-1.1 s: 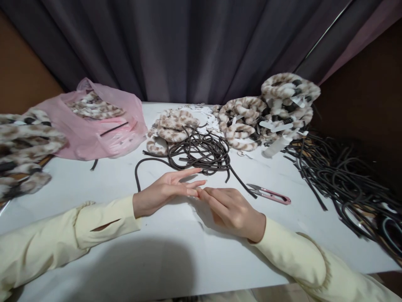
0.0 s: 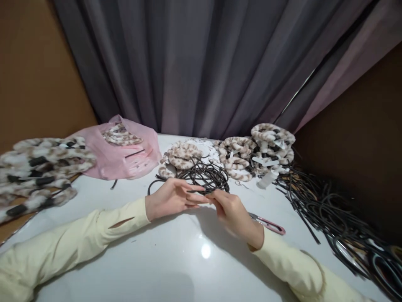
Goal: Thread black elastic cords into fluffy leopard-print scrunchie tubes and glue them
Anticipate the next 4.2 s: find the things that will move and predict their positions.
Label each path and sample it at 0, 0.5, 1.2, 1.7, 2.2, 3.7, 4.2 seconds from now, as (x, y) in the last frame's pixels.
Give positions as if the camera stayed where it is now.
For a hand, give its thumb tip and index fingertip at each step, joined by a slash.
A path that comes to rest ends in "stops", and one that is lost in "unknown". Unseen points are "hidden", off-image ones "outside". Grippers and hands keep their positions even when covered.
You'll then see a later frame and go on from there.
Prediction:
fluffy leopard-print scrunchie: (185, 151) (185, 151) (190, 131) (156, 137) (132, 182) (116, 188) (199, 187)
black elastic cord: (156, 180) (156, 180) (156, 180) (156, 180) (156, 180) (232, 161) (256, 198)
left hand: (194, 187)/(207, 188) (212, 76)/(220, 74) (139, 206)/(137, 217) (140, 213)/(148, 211) (138, 197)/(137, 201) (129, 163)/(130, 173) (212, 174)/(208, 166)
right hand: (216, 199)/(207, 202) (221, 75)/(215, 86) (190, 122)/(192, 123) (170, 126)/(173, 121) (146, 180)/(137, 162) (232, 135)/(229, 137) (242, 177)/(235, 177)

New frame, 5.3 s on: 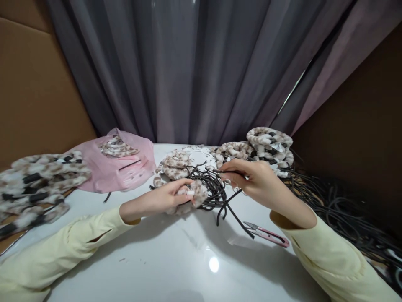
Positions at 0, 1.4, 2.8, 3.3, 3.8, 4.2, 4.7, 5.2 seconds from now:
fluffy leopard-print scrunchie: (190, 195) (187, 215) (202, 199) (193, 211) (186, 226) (189, 238) (186, 246) (186, 253)
black elastic cord: (234, 195) (234, 226) (228, 224) (218, 228) (216, 231) (214, 240) hidden hidden
left hand: (196, 196)/(198, 185) (195, 185)/(189, 197) (189, 202)/(198, 204) (187, 200)/(191, 195) (198, 197)/(194, 199) (201, 198)/(193, 218) (200, 210)/(192, 221) (199, 217)/(192, 233)
right hand: (225, 174)/(220, 177) (205, 190)/(202, 186) (209, 187)/(208, 194) (201, 202)/(192, 203) (202, 197)/(203, 206) (196, 215)/(198, 218) (199, 230)/(202, 235) (205, 220)/(201, 227)

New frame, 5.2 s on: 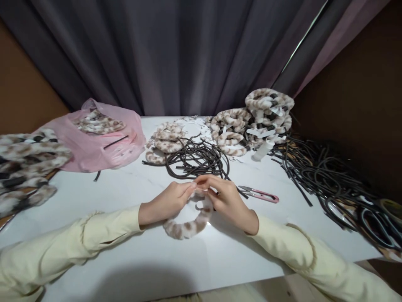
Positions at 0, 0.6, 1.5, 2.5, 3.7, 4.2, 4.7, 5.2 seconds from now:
fluffy leopard-print scrunchie: (187, 217) (186, 222) (207, 228) (211, 195) (184, 203) (178, 210) (188, 225) (189, 226)
black elastic cord: hidden hidden hidden (222, 221) (206, 219) (204, 199) (196, 194) (198, 195)
left hand: (197, 186)/(192, 200) (197, 193)/(188, 204) (194, 211)/(198, 207) (205, 197)/(200, 253) (191, 179)/(184, 185) (191, 183)/(186, 193) (199, 189)/(191, 195) (201, 196)/(194, 198)
right hand: (204, 188)/(200, 195) (196, 187)/(200, 193) (204, 218)/(200, 220) (207, 196)/(209, 194) (218, 229)/(216, 226) (206, 203)/(207, 204) (203, 195)/(196, 194) (206, 194)/(197, 195)

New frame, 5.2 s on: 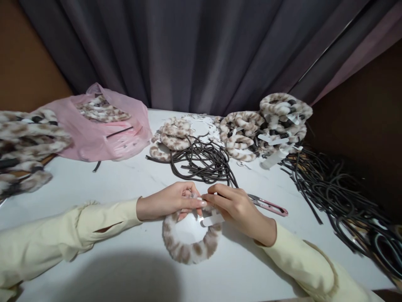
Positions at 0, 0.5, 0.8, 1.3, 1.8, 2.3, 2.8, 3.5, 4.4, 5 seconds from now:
fluffy leopard-print scrunchie: (192, 233) (192, 232) (192, 234) (194, 240) (190, 220) (194, 197) (195, 200) (201, 200) (206, 224) (209, 223)
black elastic cord: (205, 200) (208, 196) (204, 200) (212, 194) (204, 191) (196, 187) (200, 193) (204, 195) (213, 198) (214, 195)
left hand: (209, 202)/(200, 202) (207, 196)/(198, 200) (194, 204)/(202, 199) (193, 207)/(203, 213) (197, 194)/(195, 189) (192, 198)/(191, 186) (199, 186)/(196, 184) (196, 200)/(201, 198) (201, 207)/(207, 209) (200, 219)/(212, 216)
right hand: (213, 199)/(202, 199) (219, 194)/(208, 197) (214, 199)/(206, 195) (208, 200)/(198, 198) (214, 209)/(198, 202) (206, 198)/(195, 186) (199, 203)/(199, 216) (199, 205)/(210, 219) (215, 192)/(215, 195) (219, 195)/(210, 189)

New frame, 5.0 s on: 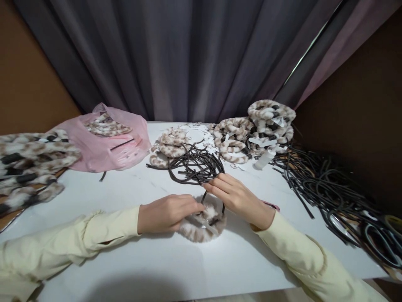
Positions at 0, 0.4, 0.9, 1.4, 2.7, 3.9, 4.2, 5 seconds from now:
fluffy leopard-print scrunchie: (203, 220) (197, 209) (198, 214) (196, 211) (200, 191) (202, 198) (204, 202) (202, 205)
black elastic cord: (205, 195) (213, 180) (196, 192) (198, 192) (200, 183) (203, 189) (208, 182) (215, 177)
left hand: (195, 217)/(205, 213) (185, 196)/(196, 200) (190, 211)/(205, 207) (193, 197)/(198, 200) (201, 174)/(200, 182) (202, 183)/(200, 185) (202, 183)/(204, 187) (205, 179)/(205, 184)
right hand: (211, 195)/(204, 190) (215, 185)/(210, 177) (197, 208)/(197, 210) (201, 200)/(198, 198) (198, 187)/(206, 203) (220, 201)/(211, 205) (217, 187)/(216, 196) (222, 175)/(210, 170)

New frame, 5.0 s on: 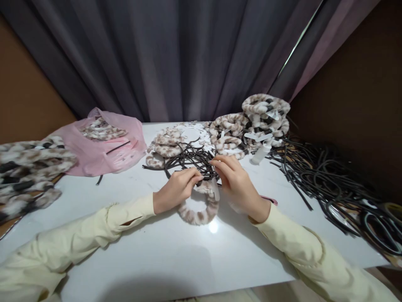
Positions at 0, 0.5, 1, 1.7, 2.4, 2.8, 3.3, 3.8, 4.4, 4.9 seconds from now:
fluffy leopard-print scrunchie: (199, 202) (199, 203) (199, 202) (195, 191) (197, 190) (198, 196) (204, 208) (207, 200) (206, 201) (203, 187)
black elastic cord: (210, 174) (203, 181) (204, 179) (196, 177) (198, 180) (202, 179) (209, 183) (212, 187) (208, 193) (209, 183)
left hand: (200, 176)/(201, 182) (198, 182)/(202, 187) (197, 184)/(201, 190) (199, 162)/(192, 172) (200, 171)/(199, 179) (201, 175)/(199, 182) (207, 186)/(204, 193) (202, 202)/(194, 208) (202, 213)/(192, 217) (198, 190)/(201, 196)
right hand: (217, 172)/(205, 167) (200, 187)/(199, 182) (203, 186)/(202, 188) (205, 188)/(199, 181) (199, 190)/(209, 204) (209, 186)/(202, 190) (211, 181)/(204, 184) (216, 180)/(215, 187) (205, 204)/(213, 215) (213, 190)/(209, 197)

